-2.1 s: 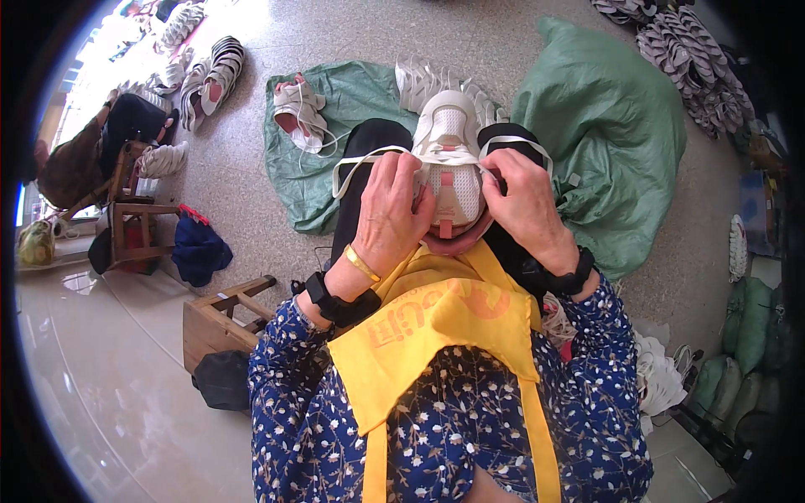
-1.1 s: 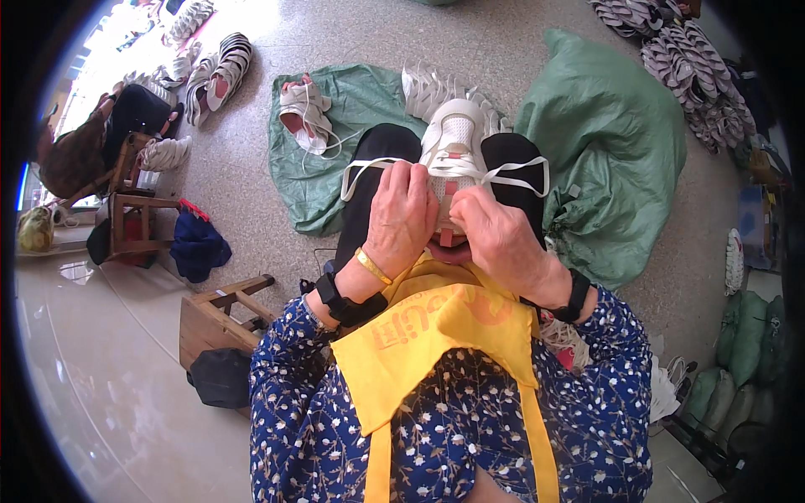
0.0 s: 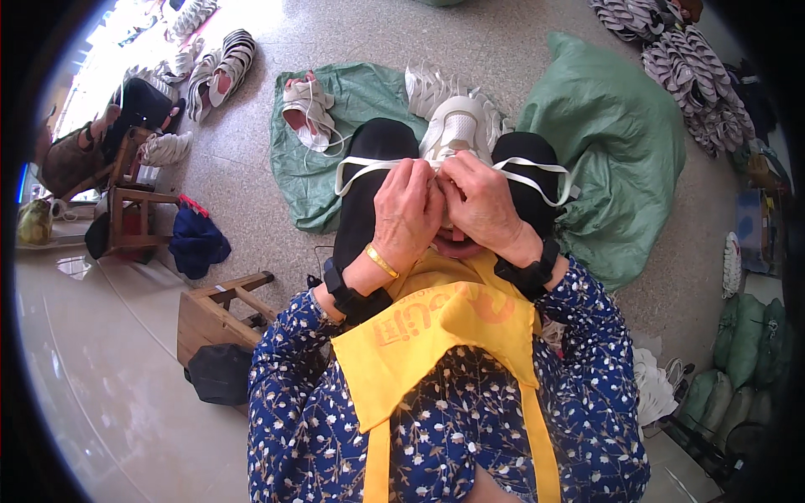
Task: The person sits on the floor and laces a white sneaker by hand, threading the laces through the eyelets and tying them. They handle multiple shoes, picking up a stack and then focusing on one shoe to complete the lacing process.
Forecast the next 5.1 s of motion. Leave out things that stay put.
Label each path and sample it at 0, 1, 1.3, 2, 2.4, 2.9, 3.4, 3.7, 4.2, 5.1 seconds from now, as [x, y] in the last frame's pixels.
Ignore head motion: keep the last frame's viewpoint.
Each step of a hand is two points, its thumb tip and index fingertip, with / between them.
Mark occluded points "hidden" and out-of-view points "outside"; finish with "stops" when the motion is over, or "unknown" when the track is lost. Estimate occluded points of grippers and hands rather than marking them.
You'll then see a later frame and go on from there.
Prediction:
white and pink sneaker: [455, 153] [457, 191] [464, 197] [456, 179] stops
white flat shoelace: [440, 156] [461, 160] [471, 156] [458, 180] stops
left hand: [433, 185]/[429, 176] [444, 189]/[441, 177] [469, 186]/[464, 179] [221, 201]/[226, 209] [404, 190]/[397, 171] [429, 177]/[429, 171] [436, 179]/[429, 178] [438, 186]/[430, 178] [435, 192]/[424, 187] [410, 204]/[392, 205]
right hand: [444, 179]/[446, 177] [471, 119]/[470, 132] [477, 121]/[471, 129] [661, 235]/[659, 240] [563, 219]/[557, 207] [514, 204]/[510, 199] [511, 208]/[512, 212] [552, 231]/[553, 237] [487, 180]/[492, 171] [483, 190]/[487, 170]

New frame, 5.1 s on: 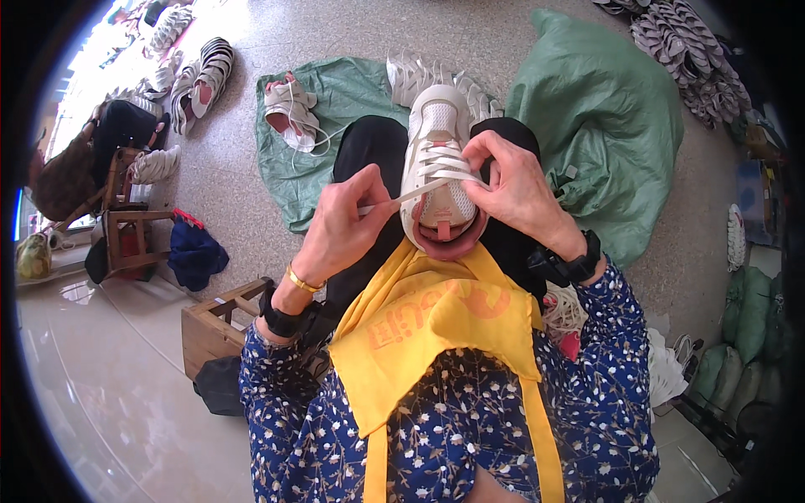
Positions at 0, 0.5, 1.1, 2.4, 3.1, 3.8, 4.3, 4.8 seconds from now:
white flat shoelace: [443, 170] [443, 171] [427, 188] [446, 157] stops
left hand: [393, 203]/[374, 206] [395, 207]/[381, 210] [396, 211]/[383, 218] [432, 187]/[425, 180] stops
right hand: [469, 181]/[472, 159] [483, 187]/[488, 181] [418, 173]/[416, 170] [464, 186]/[469, 181] [464, 178]/[468, 180] [466, 183]/[473, 183] [461, 182]/[464, 184] [454, 176]/[454, 181]

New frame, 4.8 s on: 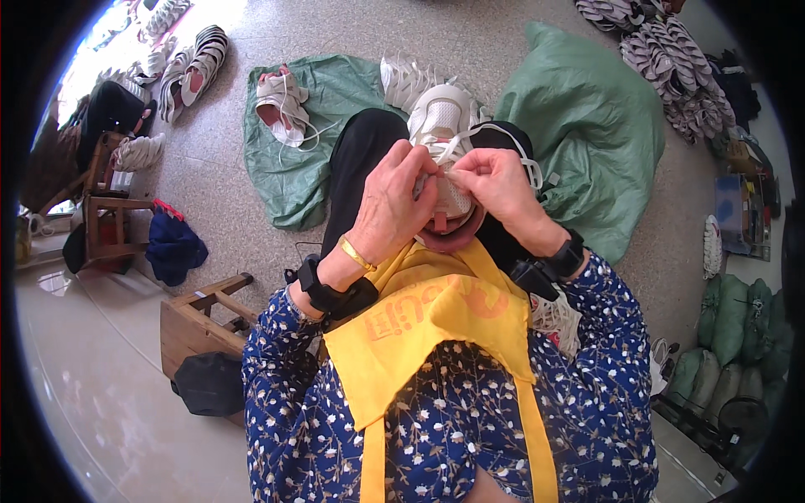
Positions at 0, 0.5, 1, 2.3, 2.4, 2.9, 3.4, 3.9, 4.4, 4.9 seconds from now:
white flat shoelace: [448, 152] [453, 152] [447, 151] [435, 164] [435, 164] [431, 166] [437, 159] [464, 172] [440, 156] [437, 160]
left hand: [430, 182]/[429, 172] [433, 181]/[433, 172] [429, 175]/[431, 166] [233, 177]/[228, 182] [208, 196]/[203, 202] [335, 183]/[334, 161] [401, 195]/[393, 193] [464, 186]/[460, 166] [369, 128]/[352, 137] [326, 138]/[307, 151]
right hand: [452, 173]/[452, 178] [465, 172]/[465, 174] [446, 169]/[449, 175] [475, 158]/[467, 159] [469, 157]/[461, 154] [449, 161]/[453, 150] [468, 164]/[470, 156] [514, 186]/[513, 176] [555, 184]/[554, 175] [526, 176]/[525, 171]

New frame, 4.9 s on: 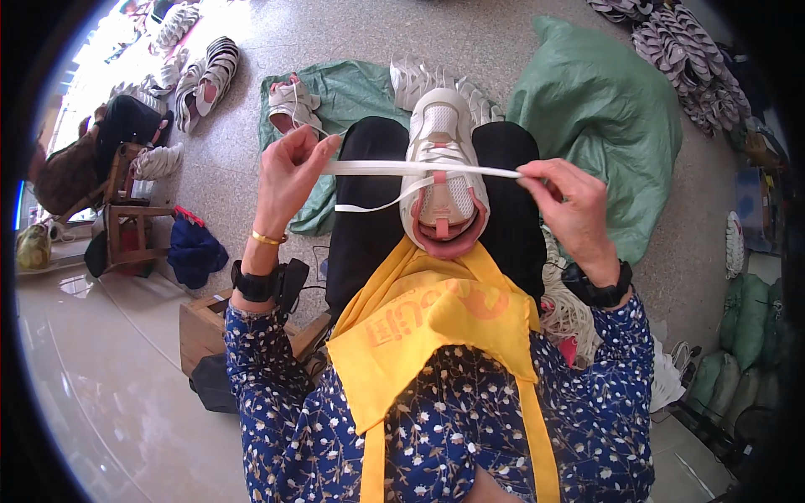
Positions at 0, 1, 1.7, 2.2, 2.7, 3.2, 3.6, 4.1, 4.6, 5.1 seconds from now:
left hand: [331, 147]/[313, 160] [420, 182]/[413, 185] [424, 180]/[414, 179] [427, 181]/[425, 180] [435, 175]/[432, 173] [393, 165]/[394, 157] [390, 149]/[391, 141] [402, 197]/[400, 192] [373, 190]/[365, 192] [274, 207]/[268, 206]
right hand: [531, 177]/[529, 172] [449, 230]/[449, 217] [450, 238]/[452, 219] [470, 186]/[467, 177] [459, 176]/[457, 169] [557, 135]/[548, 139] [649, 146]/[640, 139] [573, 171]/[573, 154] [512, 192]/[512, 183] [595, 184]/[589, 174]

